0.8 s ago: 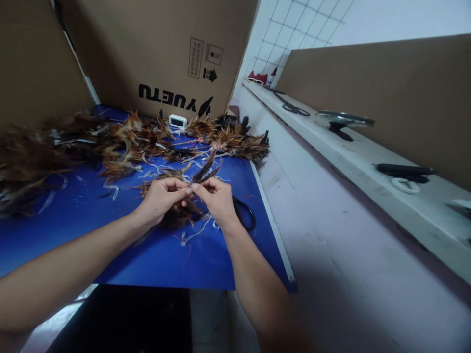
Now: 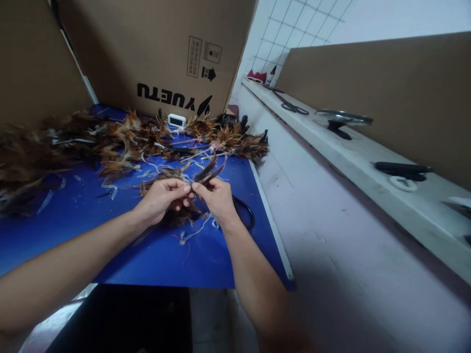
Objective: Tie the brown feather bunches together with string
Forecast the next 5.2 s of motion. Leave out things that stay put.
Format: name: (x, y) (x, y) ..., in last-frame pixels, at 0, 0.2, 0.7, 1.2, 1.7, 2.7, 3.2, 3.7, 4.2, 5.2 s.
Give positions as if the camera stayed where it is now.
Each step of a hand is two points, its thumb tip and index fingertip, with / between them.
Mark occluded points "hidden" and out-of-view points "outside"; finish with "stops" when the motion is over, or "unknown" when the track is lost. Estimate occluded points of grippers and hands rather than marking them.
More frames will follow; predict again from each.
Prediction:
left hand: (194, 189)/(191, 192) (194, 190)/(192, 191) (196, 191)/(192, 193) (196, 192)/(192, 191) (195, 191)/(190, 188) (188, 190)/(192, 190) (186, 185)/(188, 185) (189, 182)/(184, 183) (194, 188)/(190, 190) (193, 189)/(190, 192)

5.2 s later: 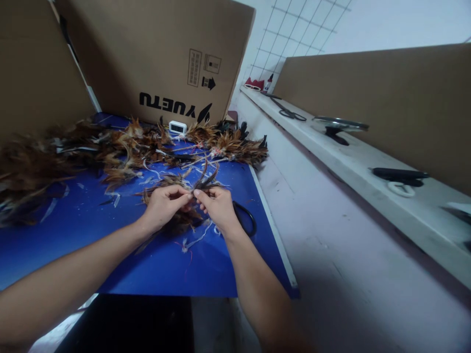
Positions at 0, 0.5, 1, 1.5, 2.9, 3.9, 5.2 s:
left hand: (195, 196)/(192, 199) (190, 196)/(191, 195) (188, 196)/(193, 196) (190, 195)/(191, 196) (191, 191)/(188, 194) stops

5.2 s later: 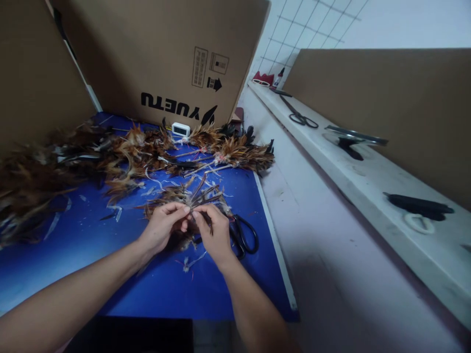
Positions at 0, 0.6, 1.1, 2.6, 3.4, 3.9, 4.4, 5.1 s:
bunch of long brown feathers: (199, 198) (198, 197) (200, 199) (201, 198) (184, 180) (167, 179) (167, 185) (173, 196)
single reddish-brown feather: hidden hidden hidden hidden (151, 261) (151, 261) (149, 241) (204, 205)
left hand: (192, 208)/(190, 214) (191, 208)/(189, 214) (192, 209)/(190, 215) (193, 210)/(190, 217) (179, 196)/(174, 198) (160, 197)/(157, 199) (162, 200)/(160, 205) (168, 205)/(165, 211)
right hand: (197, 213)/(192, 213) (200, 213)/(194, 212) (201, 213)/(194, 213) (199, 212)/(193, 213) (212, 206)/(209, 206) (169, 246)/(165, 247) (172, 234)/(171, 238) (193, 218)/(200, 212)

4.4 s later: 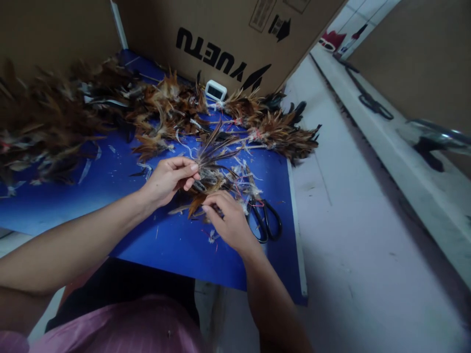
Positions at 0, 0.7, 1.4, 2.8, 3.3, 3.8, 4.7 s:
bunch of long brown feathers: (210, 152) (212, 165) (222, 180) (214, 165) (206, 159) (202, 152) (173, 115)
single reddish-brown feather: (185, 208) (261, 184) (254, 205) hidden hidden hidden hidden
left hand: (201, 168)/(197, 172) (207, 175)/(201, 180) (213, 186)/(208, 194) (207, 175)/(201, 181) (202, 184)/(194, 187) (200, 179)/(192, 179) (178, 141)/(168, 149)
right hand: (206, 206)/(204, 209) (237, 194)/(243, 190) (237, 193)/(234, 189) (232, 196)/(234, 188) (237, 189)/(232, 187) (235, 229)/(229, 226) (205, 199)/(199, 198)

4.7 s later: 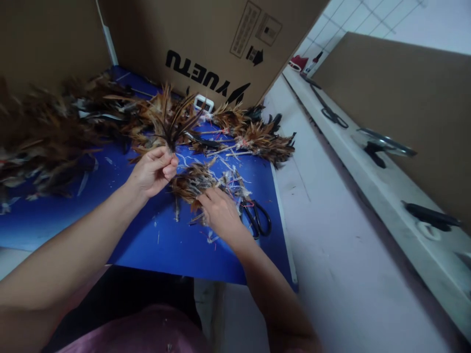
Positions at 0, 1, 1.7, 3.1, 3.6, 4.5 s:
bunch of long brown feathers: (174, 130) (173, 130) (218, 191) (215, 183) (216, 184) (199, 153)
single thin brown feather: hidden (173, 204) (265, 175) (222, 198) (221, 198) hidden
left hand: (178, 152)/(169, 160) (174, 154)/(164, 161) (204, 190)/(200, 197) (196, 183)/(200, 185) (197, 184)/(201, 185) (193, 170)/(186, 176)
right hand: (203, 203)/(197, 203) (196, 215)/(196, 216) (241, 178)/(244, 177) (210, 186)/(211, 184) (209, 185)/(209, 184) (235, 177)/(235, 176)

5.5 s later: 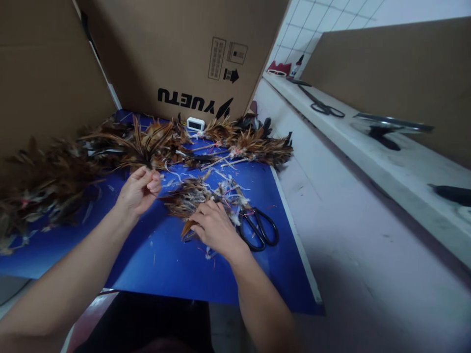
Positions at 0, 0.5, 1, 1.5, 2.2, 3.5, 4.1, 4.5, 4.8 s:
bunch of long brown feathers: (146, 153) (157, 157) (160, 157) (159, 158) (162, 161) (204, 199) (199, 193) (199, 195) (200, 198)
left hand: (159, 173)/(144, 179) (163, 176)/(152, 181) (166, 178)/(156, 181) (165, 176)/(159, 181) (169, 180)/(165, 185) (199, 211)/(195, 210) (197, 207)/(191, 211) (196, 207)/(191, 212) (198, 210)/(194, 213)
right hand: (192, 226)/(190, 223) (208, 204)/(204, 206) (228, 189)/(222, 188) (208, 174)/(208, 176) (215, 186)/(215, 187) (206, 204)/(215, 187) (205, 204)/(213, 191) (200, 207)/(206, 204) (198, 207)/(200, 208)

